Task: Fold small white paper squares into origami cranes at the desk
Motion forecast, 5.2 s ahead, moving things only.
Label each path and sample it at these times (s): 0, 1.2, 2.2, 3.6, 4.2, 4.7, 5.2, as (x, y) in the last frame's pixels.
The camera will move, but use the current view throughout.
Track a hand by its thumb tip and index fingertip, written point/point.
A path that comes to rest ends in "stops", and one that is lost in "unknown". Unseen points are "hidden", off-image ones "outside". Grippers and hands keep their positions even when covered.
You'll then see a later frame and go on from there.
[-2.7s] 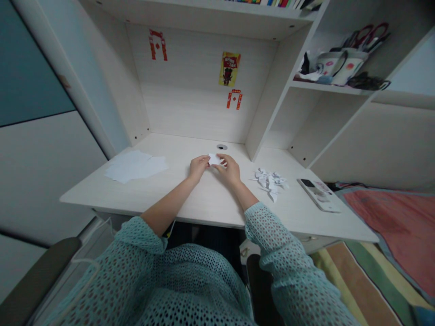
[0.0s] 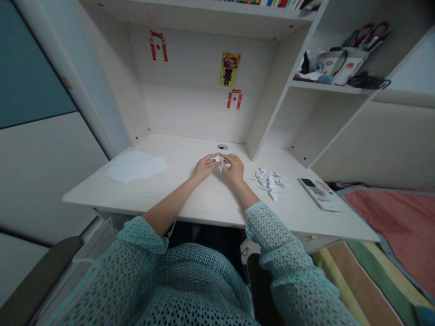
left hand: (221, 164)/(220, 154) (213, 156)/(212, 150) (214, 163)/(214, 152) (212, 160)/(211, 152) (213, 162)/(212, 153) (214, 162)/(212, 151) (212, 163)/(216, 153)

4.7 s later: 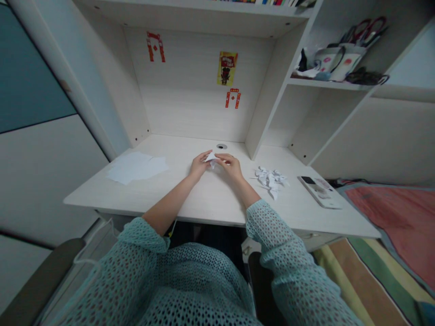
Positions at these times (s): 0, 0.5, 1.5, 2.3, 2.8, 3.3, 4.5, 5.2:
left hand: (213, 162)/(212, 151) (212, 163)/(215, 152) (219, 169)/(222, 154) (218, 163)/(219, 155) (214, 163)/(219, 156) (218, 163)/(220, 157) (218, 162)/(216, 153) (216, 161)/(218, 160)

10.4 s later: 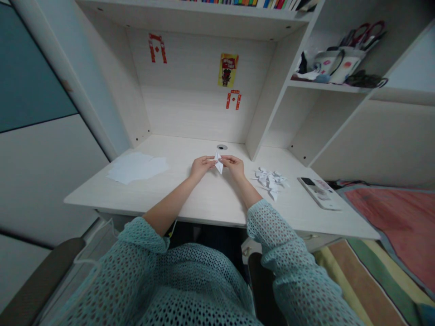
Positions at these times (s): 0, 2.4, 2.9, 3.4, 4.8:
folded white origami paper: (219, 163) (214, 161) (212, 164) (209, 164) (214, 162)
left hand: (218, 162)/(216, 159) (216, 160)/(216, 160) (209, 156)/(213, 157) (198, 151)/(203, 153) (212, 159)/(211, 158)
right hand: (220, 159)/(220, 157) (214, 163)/(220, 171) (214, 164)/(217, 171) (214, 165)/(216, 172) (219, 161)/(216, 156)

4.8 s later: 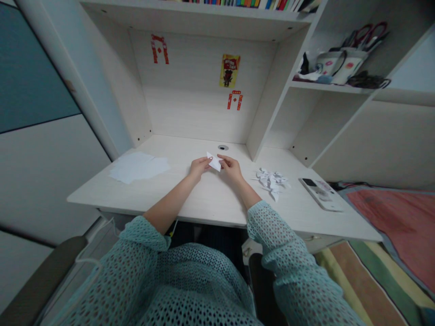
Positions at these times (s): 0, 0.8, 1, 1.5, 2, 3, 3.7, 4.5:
left hand: (213, 159)/(213, 158) (210, 157)/(210, 159) (209, 158)/(208, 158) (216, 158)/(213, 152) (217, 158)/(213, 153) (218, 160)/(218, 159) (215, 157)/(220, 165) (216, 157)/(218, 163)

